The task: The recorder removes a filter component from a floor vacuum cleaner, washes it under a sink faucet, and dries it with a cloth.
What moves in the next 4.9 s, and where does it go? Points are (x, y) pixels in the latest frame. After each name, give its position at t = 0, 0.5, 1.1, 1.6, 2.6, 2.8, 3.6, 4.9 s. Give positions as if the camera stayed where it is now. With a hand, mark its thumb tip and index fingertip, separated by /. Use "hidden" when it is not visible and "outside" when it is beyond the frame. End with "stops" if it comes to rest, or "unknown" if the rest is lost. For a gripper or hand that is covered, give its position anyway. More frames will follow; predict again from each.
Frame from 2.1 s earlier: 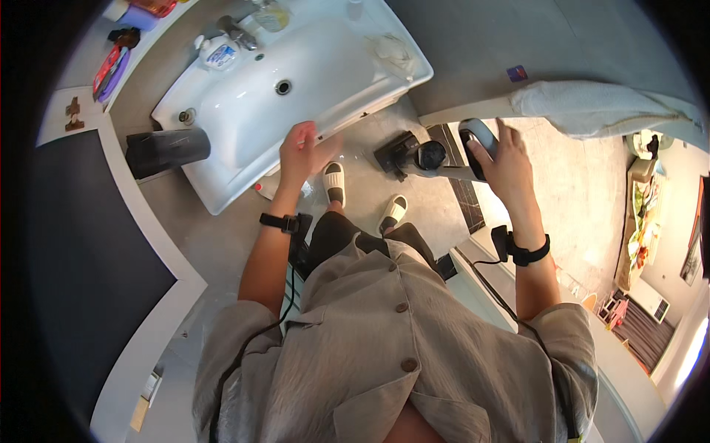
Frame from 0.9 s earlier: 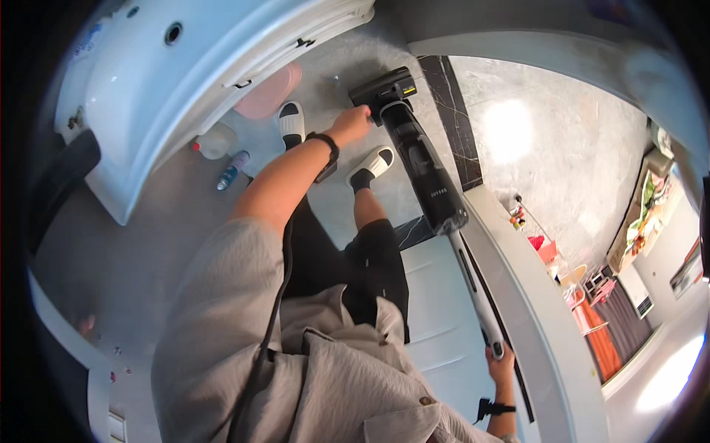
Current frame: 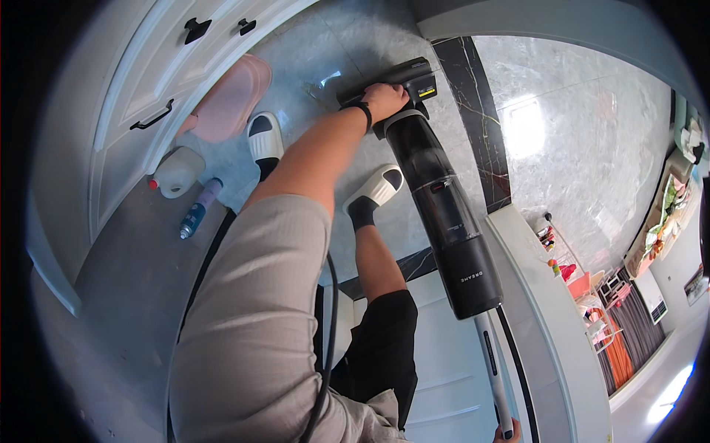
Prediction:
upright floor vacuum cleaner: (446, 216) (445, 208) (459, 197) (455, 164) (423, 130) stops
left hand: (394, 101)/(401, 93) (369, 114)/(384, 82) unknown
right hand: (499, 426)/(511, 418) (501, 430)/(513, 422) outside unknown

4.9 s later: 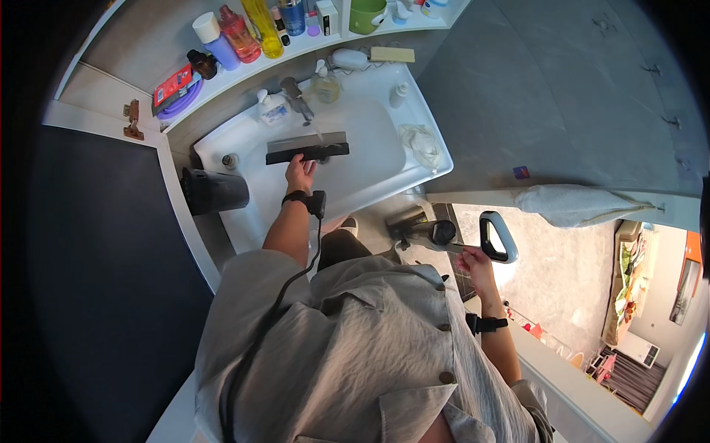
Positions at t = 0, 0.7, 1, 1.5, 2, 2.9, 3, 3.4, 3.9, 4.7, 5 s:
dark translucent brush cover: (307, 147) (357, 140) (352, 146) (298, 152) (290, 160) (294, 145) (294, 142) (283, 136) (282, 118) (287, 116) (278, 114)
small white spray bottle: (398, 94) (398, 94) (398, 94) (398, 94) (398, 94) (407, 94) (407, 93) (369, 120) (329, 120) (317, 109) (321, 124)
left hand: (300, 155)/(301, 156) (341, 149)/(346, 148) (335, 152)/(339, 152) (296, 161)/(292, 161) (291, 165)/(284, 169) (299, 160)/(291, 155) (297, 157)/(289, 152) (284, 152)/(273, 144) (281, 137)/(270, 123) (286, 132)/(276, 117) (275, 130)/(266, 120)
right hand: (466, 253)/(462, 249) (472, 268)/(469, 264) (466, 261)/(463, 257) (437, 227)/(434, 222) (298, 116)/(287, 98) (399, 99)/(416, 82) (400, 100)/(409, 88) (362, 126)/(376, 87) (312, 135)/(309, 84) (311, 111)/(296, 78) (322, 130)/(304, 103)

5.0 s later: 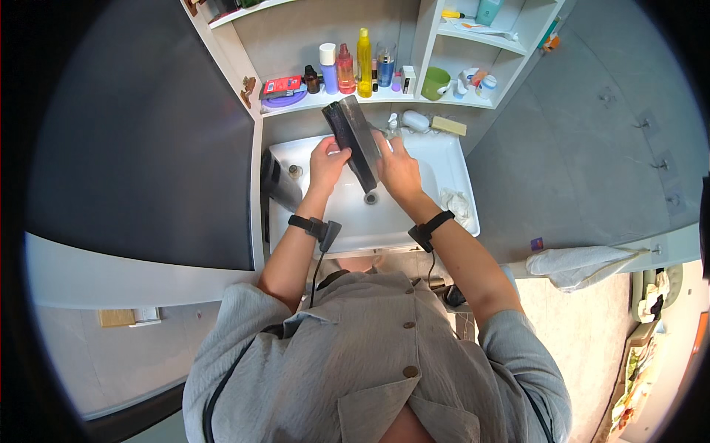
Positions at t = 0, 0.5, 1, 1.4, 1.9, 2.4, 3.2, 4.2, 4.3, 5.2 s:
dark translucent brush cover: (354, 141) (343, 138) (359, 150) (365, 184) (311, 231) (292, 244) (284, 233) (284, 218) stops
small white spray bottle: (384, 157) (394, 185) (441, 207) (452, 242) (438, 257) (436, 266) (435, 268) (451, 258) (462, 258) (448, 161)
left hand: (348, 151)/(343, 142) (338, 146)/(332, 140) (354, 173)/(344, 164) (350, 199)/(348, 189) (308, 243)/(308, 236) (288, 253)/(289, 247) (272, 240)/(278, 231) (334, 226)/(333, 216) (373, 218)/(375, 207) (446, 172)/(441, 163)
right hand: (384, 161)/(377, 135) (395, 186)/(386, 164) (438, 215)/(438, 185) (450, 250)/(457, 221) (439, 268)/(443, 242) (439, 277)/(441, 250) (439, 279)/(442, 252) (446, 270)/(464, 244) (453, 271)/(478, 245) (493, 289)/(505, 285)

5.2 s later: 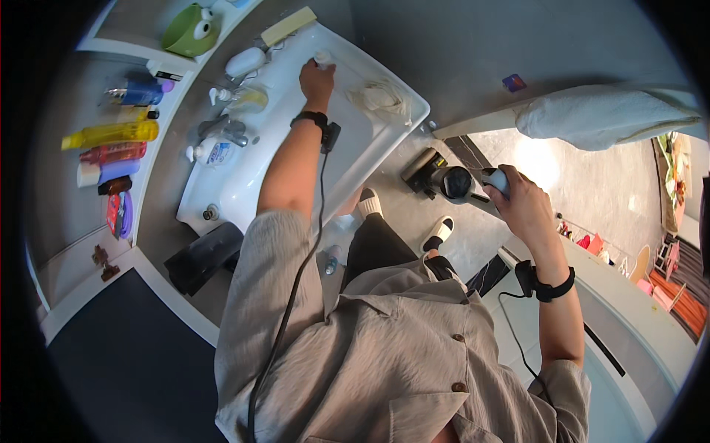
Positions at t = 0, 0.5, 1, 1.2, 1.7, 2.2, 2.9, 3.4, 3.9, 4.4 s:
upright floor vacuum cleaner: (451, 183) (457, 191) (465, 205) (466, 207) (467, 203) (464, 202) (468, 201) (467, 200) (472, 208) (471, 224)
white cloth: (382, 100) (382, 100) (382, 100) (379, 97) (391, 59) outside hidden hidden outside outside
left hand: (336, 67)/(323, 63) (342, 109)/(331, 108) (375, 140)/(373, 134) (399, 123)/(390, 115) (362, 45)/(365, 46) unknown
right hand: (490, 191)/(504, 173) (513, 224)/(524, 209) (538, 276)/(546, 262) (541, 284)/(548, 272) (541, 279)/(551, 265) (530, 271)/(543, 254) (531, 267)/(544, 252) (529, 267)/(542, 252) (546, 288)/(554, 277) (541, 327)/(550, 330)

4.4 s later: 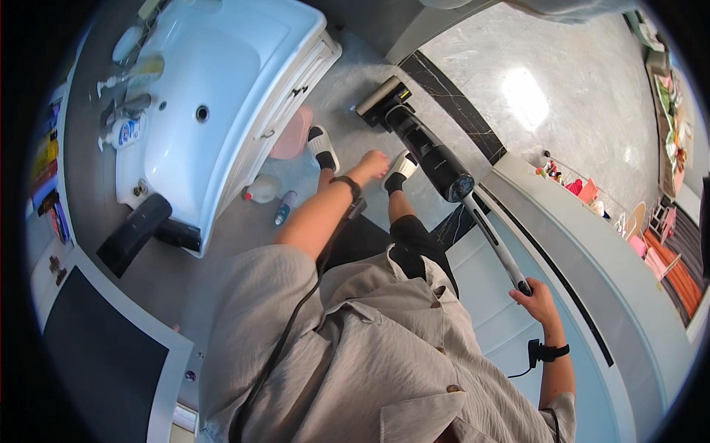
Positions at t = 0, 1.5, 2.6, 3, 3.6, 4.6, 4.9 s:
upright floor vacuum cleaner: (435, 161) (442, 190) (435, 171) (425, 145) (400, 110) (388, 104) (388, 104)
beige roller brush: (377, 95) (386, 103) (332, 130) (322, 146) (188, 106) (209, 91) (217, 89)
left hand: (389, 161)/(388, 163) (367, 126)/(363, 126) (311, 160)/(315, 167) (276, 193)/(286, 197) (149, 163)/(168, 172) (181, 132)/(192, 138) (186, 121)/(194, 129)
right hand: (513, 293)/(525, 296) (510, 334)/(511, 330) (506, 320)/(508, 317) (511, 264)/(516, 261) (445, 103)/(455, 86) (183, 114)/(184, 93) (140, 93)/(151, 85)

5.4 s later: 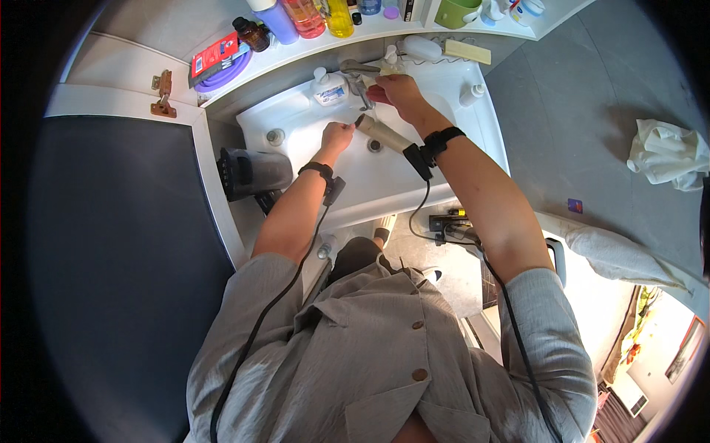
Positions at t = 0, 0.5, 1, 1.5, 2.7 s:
beige roller brush: (386, 135) (405, 129) (393, 133) (384, 127) (364, 128)
left hand: (354, 126)/(349, 134) (366, 117)/(364, 128) (356, 116)/(354, 120) (345, 112)/(345, 120) (336, 114)/(335, 116)
right hand: (377, 78)/(373, 83) (462, 213)/(458, 213) (461, 348)/(462, 350) (480, 320)/(477, 318) (469, 320)/(468, 319)

